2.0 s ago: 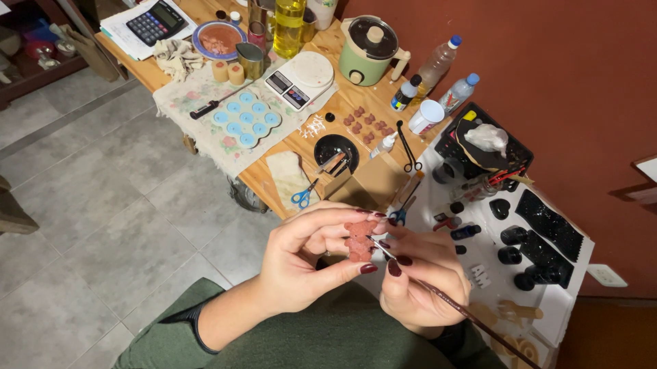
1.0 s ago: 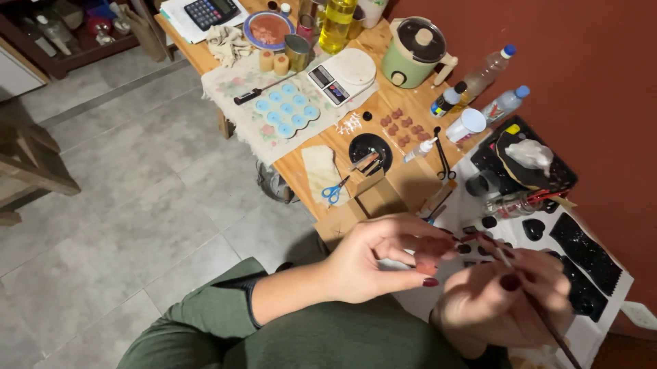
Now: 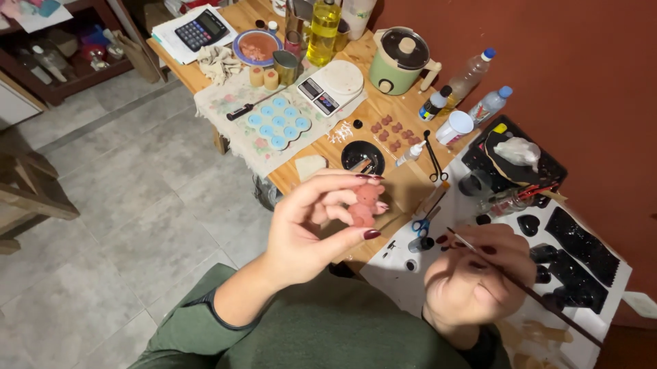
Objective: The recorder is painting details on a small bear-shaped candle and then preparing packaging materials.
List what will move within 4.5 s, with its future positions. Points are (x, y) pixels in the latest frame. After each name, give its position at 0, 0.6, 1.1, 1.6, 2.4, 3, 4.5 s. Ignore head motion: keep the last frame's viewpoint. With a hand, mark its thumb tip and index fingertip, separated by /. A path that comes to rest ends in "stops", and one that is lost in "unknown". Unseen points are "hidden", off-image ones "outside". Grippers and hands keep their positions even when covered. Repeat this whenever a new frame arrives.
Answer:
small terracotta bear candle: (364, 206) (366, 218) (372, 227) (365, 228) stops
long thin maroon paintbrush: (518, 284) (504, 261) (556, 153) (528, 112) (521, 113) (517, 116) (515, 117)
left hand: (367, 234)/(363, 182) (368, 244)/(366, 189) (363, 260)/(379, 196) (350, 259)/(381, 202) (342, 252)/(382, 194) stops
right hand: (474, 251)/(483, 255) (485, 251)/(498, 248) (473, 200)/(453, 197) (429, 197)/(425, 198) (419, 194)/(418, 196) (417, 198)/(416, 196) (414, 200)/(415, 200)

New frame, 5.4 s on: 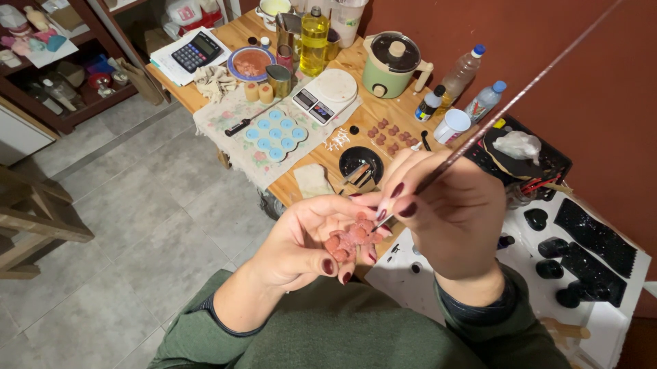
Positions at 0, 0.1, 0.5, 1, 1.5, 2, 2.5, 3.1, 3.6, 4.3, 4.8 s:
small terracotta bear candle: (350, 239) (357, 242) (368, 246) (363, 245) (363, 244) (363, 245) (363, 246) (362, 246) (361, 247) (355, 211) (359, 222)
long thin maroon paintbrush: (491, 123) (500, 130) (528, 185) (520, 182) (518, 181) (519, 183) (518, 184) (517, 185) (515, 185) (609, 171) (503, 290)
left hand: (332, 265)/(368, 205) (341, 271)/(366, 212) (361, 277)/(373, 218) (358, 277)/(368, 217) (359, 278)/(369, 217) (357, 278)/(368, 218) (358, 279)/(369, 219) (356, 280)/(367, 219) (356, 280)/(367, 220) (355, 244)/(353, 186) (367, 251)/(353, 202)
right hand: (398, 205)/(401, 203) (410, 204)/(413, 202) (417, 227)/(426, 217) (406, 226)/(415, 220) (407, 224)/(415, 219) (405, 227)/(413, 222) (405, 227)/(414, 221) (402, 228)/(413, 221) (401, 228)/(411, 222) (547, 188)/(553, 170) (449, 256)/(465, 247)

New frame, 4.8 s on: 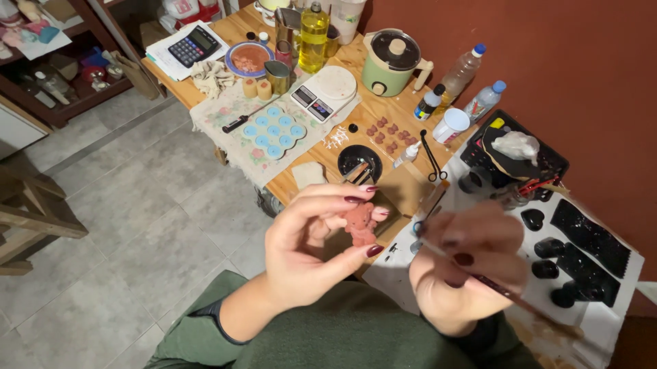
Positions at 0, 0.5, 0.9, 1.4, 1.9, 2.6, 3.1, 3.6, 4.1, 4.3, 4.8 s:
small terracotta bear candle: (359, 223) (352, 233) (355, 240) (366, 240) (361, 236) (361, 234) (358, 238) (357, 245) stops
long thin maroon paintbrush: (505, 294) (455, 307) (463, 294) (505, 237) (501, 233) (496, 234) (437, 313) (433, 314) (440, 313) stops
left hand: (367, 252)/(354, 203) (368, 255)/(328, 224) (370, 259)/(334, 227) (379, 266)/(351, 218) (375, 263)/(347, 211) (375, 261)/(347, 211) (372, 257)/(338, 226) (372, 258)/(341, 234) (373, 261)/(345, 238) stops
right hand: (451, 259)/(467, 250) (400, 278)/(419, 275) (404, 276)/(427, 267) (421, 242)/(437, 235) (407, 231)/(422, 227) (406, 230)/(421, 228) (387, 284)/(415, 278) (380, 286)/(406, 279) (390, 285)/(413, 277) stops

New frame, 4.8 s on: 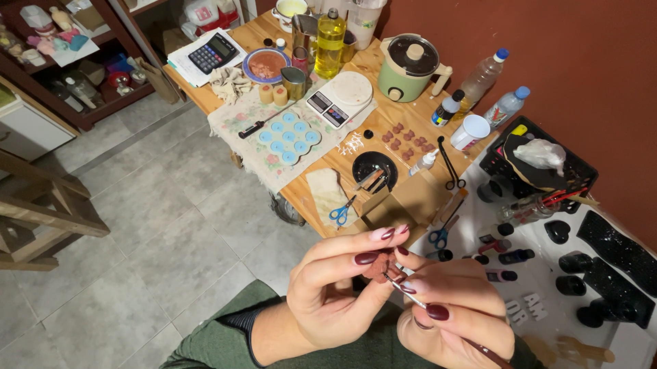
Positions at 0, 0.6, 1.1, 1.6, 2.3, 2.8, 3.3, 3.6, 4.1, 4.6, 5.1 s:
small terracotta bear candle: (382, 266) (381, 267) (380, 269) (370, 239) (370, 209) (397, 249) (395, 253) stops
long thin maroon paintbrush: (468, 341) (467, 342) (466, 344) (556, 295) (581, 279) (500, 352) (493, 351) (491, 349) (497, 349) stops
left hand: (393, 279)/(369, 256) (392, 281)/(367, 259) (392, 285)/(365, 261) (383, 266)/(354, 215) (377, 233)/(364, 185) (401, 275)/(392, 222) (398, 279)/(393, 226) stops
right hand: (414, 309)/(438, 300) (410, 307)/(438, 303) (409, 311)/(437, 305) (515, 261)/(543, 262) (513, 249)/(531, 245) (438, 300)/(462, 298) (429, 299)/(453, 300) (428, 296)/(450, 295) (431, 298)/(455, 295) (434, 298)/(458, 296) (430, 296)/(451, 291)

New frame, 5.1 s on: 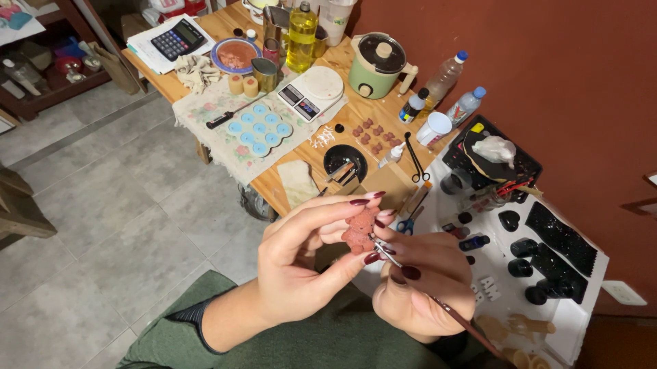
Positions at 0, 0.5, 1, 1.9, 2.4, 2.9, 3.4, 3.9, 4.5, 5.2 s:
left hand: (363, 256)/(359, 203) (363, 255)/(357, 203) (364, 253)/(359, 200) (365, 251)/(361, 202) (365, 251)/(362, 201) (365, 246)/(361, 208) stops
right hand: (393, 269)/(412, 264) (392, 267)/(412, 262) (393, 264)/(413, 262) (397, 264)/(417, 259) (399, 263)/(419, 258) (405, 266)/(426, 262) stops

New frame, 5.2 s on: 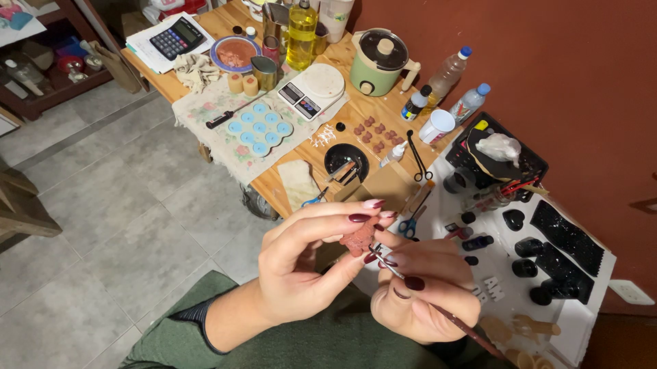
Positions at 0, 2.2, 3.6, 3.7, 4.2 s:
small terracotta bear candle: (358, 235) (356, 238) (362, 229) (362, 229) (355, 215)
long thin maroon paintbrush: (452, 319) (451, 320) (456, 308) (456, 308) (507, 284)
left hand: (362, 252)/(357, 221) (359, 255)/(355, 224) (367, 254)/(357, 208) (368, 254)/(358, 207) (357, 245)/(352, 189)
right hand: (399, 278)/(423, 273) (397, 279)/(420, 275) (398, 265)/(417, 261) (398, 266)/(419, 261) (454, 251)/(479, 256)

